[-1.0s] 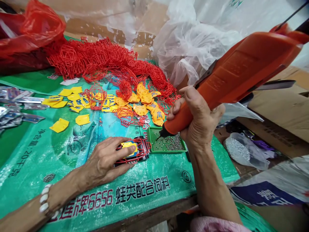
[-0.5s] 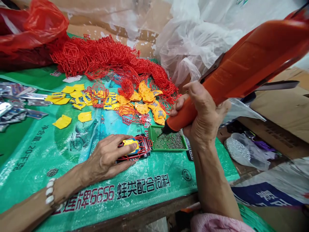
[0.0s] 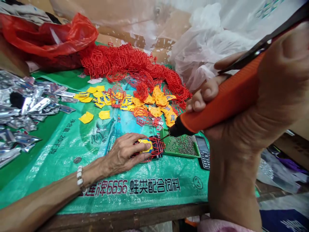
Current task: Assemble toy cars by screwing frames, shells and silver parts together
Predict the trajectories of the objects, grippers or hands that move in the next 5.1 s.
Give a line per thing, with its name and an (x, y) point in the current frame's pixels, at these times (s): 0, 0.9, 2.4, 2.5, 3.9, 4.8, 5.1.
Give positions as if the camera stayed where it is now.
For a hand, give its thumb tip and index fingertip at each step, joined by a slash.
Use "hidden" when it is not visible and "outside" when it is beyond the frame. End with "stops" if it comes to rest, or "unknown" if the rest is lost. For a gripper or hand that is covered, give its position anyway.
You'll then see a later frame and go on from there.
orange electric screwdriver: (237, 93) (222, 97) (263, 89) (262, 89) (183, 86) (199, 90) (216, 90)
left hand: (149, 155)/(150, 147) (150, 154)/(149, 148) (148, 154)/(149, 148) (148, 154)/(149, 148) (151, 157)/(149, 129) (151, 157)/(149, 134) (151, 158)/(149, 138)

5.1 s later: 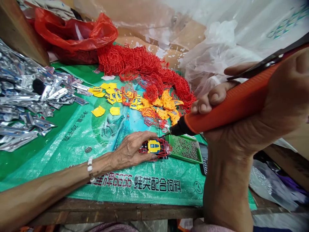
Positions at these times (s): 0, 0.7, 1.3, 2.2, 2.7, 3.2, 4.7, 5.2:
orange electric screwdriver: (239, 100) (267, 97) (269, 100) (256, 103) (246, 100) (222, 102) (201, 97) (199, 94)
left hand: (158, 156)/(157, 138) (159, 157)/(160, 136) (155, 143)/(154, 143) (156, 144)/(154, 144) (157, 155)/(153, 141) (153, 152)/(153, 130) (154, 154)/(153, 141) (156, 154)/(154, 140)

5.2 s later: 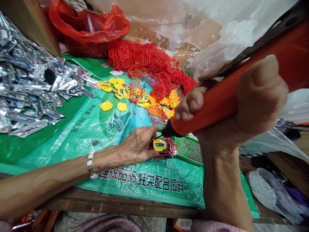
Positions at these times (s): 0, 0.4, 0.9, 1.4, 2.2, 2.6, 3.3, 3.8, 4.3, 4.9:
orange electric screwdriver: (232, 92) hidden (304, 110) (306, 112) (297, 107) (272, 118) (251, 119) (248, 125) (259, 125) (267, 81)
toy car with red frame and yellow roof: (161, 146) (162, 147) (161, 147) (163, 148) (163, 148) (163, 149) (163, 149) (162, 149) (162, 150) (143, 145)
left hand: (162, 153)/(160, 139) (167, 153)/(162, 142) (162, 152)/(161, 143) (162, 156)/(163, 144) (163, 157)/(162, 144) (163, 159)/(161, 144) (162, 159)/(162, 145) (161, 158)/(162, 146) (162, 160)/(161, 145) (134, 149)/(148, 135)

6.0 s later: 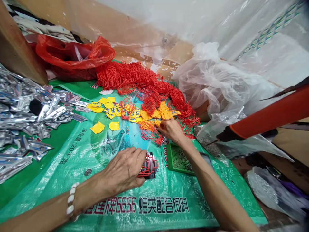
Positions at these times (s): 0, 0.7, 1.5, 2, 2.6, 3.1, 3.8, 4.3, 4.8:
orange-yellow striped car hood shell: (166, 116) (156, 165) (154, 165) (154, 164) (154, 165) (166, 162) (155, 166) stops
left hand: (141, 173)/(143, 163) (141, 174)/(153, 149) (144, 176)/(152, 162) (145, 173)/(150, 161) (145, 173)/(152, 162) (143, 175)/(150, 149) (149, 176)/(151, 150) (141, 176)/(156, 158) (140, 171)/(156, 157)
right hand: (156, 126)/(159, 125) (157, 158)/(160, 167) (155, 177)/(153, 153) (156, 178)/(153, 154) (153, 179)/(151, 152) (162, 175)/(163, 150) (151, 181)/(151, 154) (148, 182)/(152, 150) (150, 182)/(154, 147)

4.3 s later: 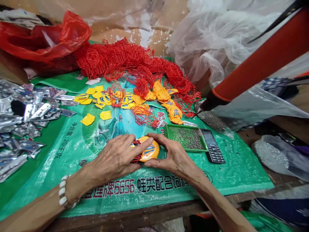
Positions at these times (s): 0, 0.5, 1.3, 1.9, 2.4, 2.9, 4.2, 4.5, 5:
orange electric screwdriver: (261, 61) (261, 61) (261, 61) (261, 61) (261, 61) (261, 61) (261, 61) (266, 50) (280, 66)
toy car with red frame and yellow roof: (138, 151) (137, 150) (121, 139) (123, 147) (136, 155) (138, 158) (140, 157) stops
orange-yellow striped car hood shell: (149, 149) (149, 149) (130, 129) (133, 122) (149, 152) (149, 157) (150, 158) stops
left hand: (139, 160)/(150, 141) (137, 156)/(151, 140) (129, 151)/(134, 132) (117, 135)/(132, 138) (136, 167)/(148, 143) (135, 161)/(152, 148) (134, 162)/(153, 149) (137, 161)/(154, 148) (138, 162)/(155, 148)
right hand: (144, 165)/(146, 134) (145, 165)/(148, 131) (225, 118)/(220, 120) unknown

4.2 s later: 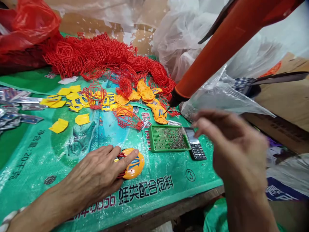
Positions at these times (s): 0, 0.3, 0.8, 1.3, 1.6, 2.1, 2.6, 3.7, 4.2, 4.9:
orange electric screwdriver: (222, 46) (233, 50) (245, 67) (233, 73) (231, 74) (239, 78) (228, 119) (205, 137) (215, 125) hidden
toy car with red frame and yellow roof: (122, 164) (123, 163) (123, 163) (124, 163) (124, 163) (123, 164) (124, 163) (125, 163) (122, 165) (110, 169)
left hand: (116, 169)/(136, 154) (119, 168)/(137, 152) (121, 169)/(138, 152) (119, 168)/(137, 152) (120, 169)/(137, 153) (134, 174)/(137, 153) (133, 176)/(138, 152) (134, 177)/(138, 154) (136, 177)/(139, 155) (141, 166)/(141, 164)
right hand: (192, 121)/(197, 114) (224, 39)/(219, 27) (195, 81)/(194, 84) (187, 87)/(188, 88) (185, 87)/(187, 92) (213, 69)/(205, 72) unknown

